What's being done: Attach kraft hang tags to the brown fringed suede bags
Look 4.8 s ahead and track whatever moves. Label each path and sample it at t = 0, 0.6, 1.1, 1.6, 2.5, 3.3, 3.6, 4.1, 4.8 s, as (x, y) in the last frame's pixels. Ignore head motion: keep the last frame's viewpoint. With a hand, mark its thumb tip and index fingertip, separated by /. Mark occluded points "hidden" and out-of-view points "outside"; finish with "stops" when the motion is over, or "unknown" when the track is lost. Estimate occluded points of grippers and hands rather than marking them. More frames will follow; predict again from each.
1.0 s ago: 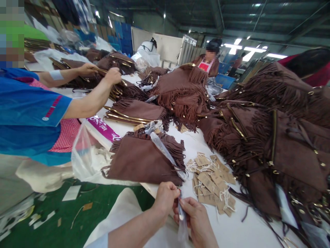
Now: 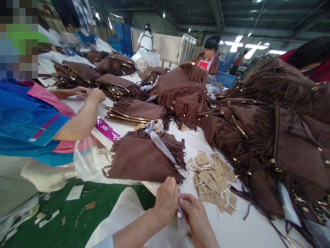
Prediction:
plastic-wrapped strap: (180, 217) (177, 214) (175, 209) (181, 210) (171, 210) (171, 207) (169, 206) (165, 203) (161, 198)
plastic-wrapped strap: (163, 148) (163, 148) (163, 148) (163, 148) (163, 148) (163, 148) (162, 148) (167, 164) (178, 195)
left hand: (173, 185)/(176, 190) (174, 184)/(175, 189) (174, 185)/(175, 190) (174, 187)/(174, 191) (170, 188)/(174, 191) (171, 188)/(176, 188) (165, 181)/(169, 176) (155, 184)/(163, 168) (147, 174)/(157, 167)
right hand: (177, 197)/(179, 200) (180, 189)/(179, 190) (179, 189)/(180, 194) (180, 187)/(180, 192) (181, 188)/(179, 192) (182, 185)/(179, 190) (176, 168)/(175, 163) unknown

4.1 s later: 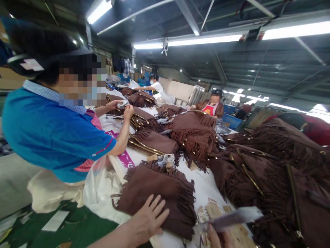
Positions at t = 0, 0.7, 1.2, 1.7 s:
brown fringed suede bag: (156, 197) (153, 194) (151, 191) (152, 188)
plastic-wrapped strap: (178, 208) outside stops
left hand: (159, 234)/(170, 213) (153, 217)/(164, 209) (150, 214)/(163, 208) (160, 236)/(176, 227)

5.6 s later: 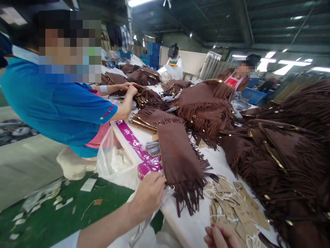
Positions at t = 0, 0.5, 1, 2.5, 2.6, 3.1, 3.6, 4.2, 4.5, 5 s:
plastic-wrapped strap: (144, 224) hidden hidden hidden hidden (138, 232) (139, 228) (142, 225) (143, 223) (150, 219)
kraft hang tag with white string: hidden (184, 202) (178, 195) (168, 194) stops
left hand: (163, 185)/(167, 185) (165, 195)/(167, 191) (166, 201)/(167, 198) (164, 205)/(170, 202) (164, 204)/(170, 200) (164, 201)/(165, 198) (163, 201)/(162, 197) (163, 202)/(164, 198) stops

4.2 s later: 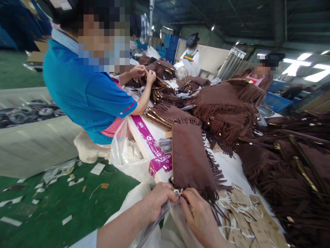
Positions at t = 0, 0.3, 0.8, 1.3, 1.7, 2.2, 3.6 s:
plastic-wrapped strap: (155, 222) (155, 220) (162, 217) (163, 215) (164, 216) (157, 221) hidden
kraft hang tag with white string: (179, 194) (179, 194) (180, 194) (179, 194) (179, 195) (181, 194) (178, 209)
left hand: (176, 202)/(177, 199) (176, 202)/(177, 198) (177, 204)/(178, 200) (178, 203)/(179, 196) (178, 203)/(181, 198) (177, 202)/(179, 197) (169, 217)/(169, 223)
right hand: (185, 198)/(181, 202) (184, 196)/(180, 200) (183, 195)/(181, 202) (185, 195)/(179, 198) (183, 195)/(180, 199) (188, 198)/(185, 202) (187, 216)/(182, 218)

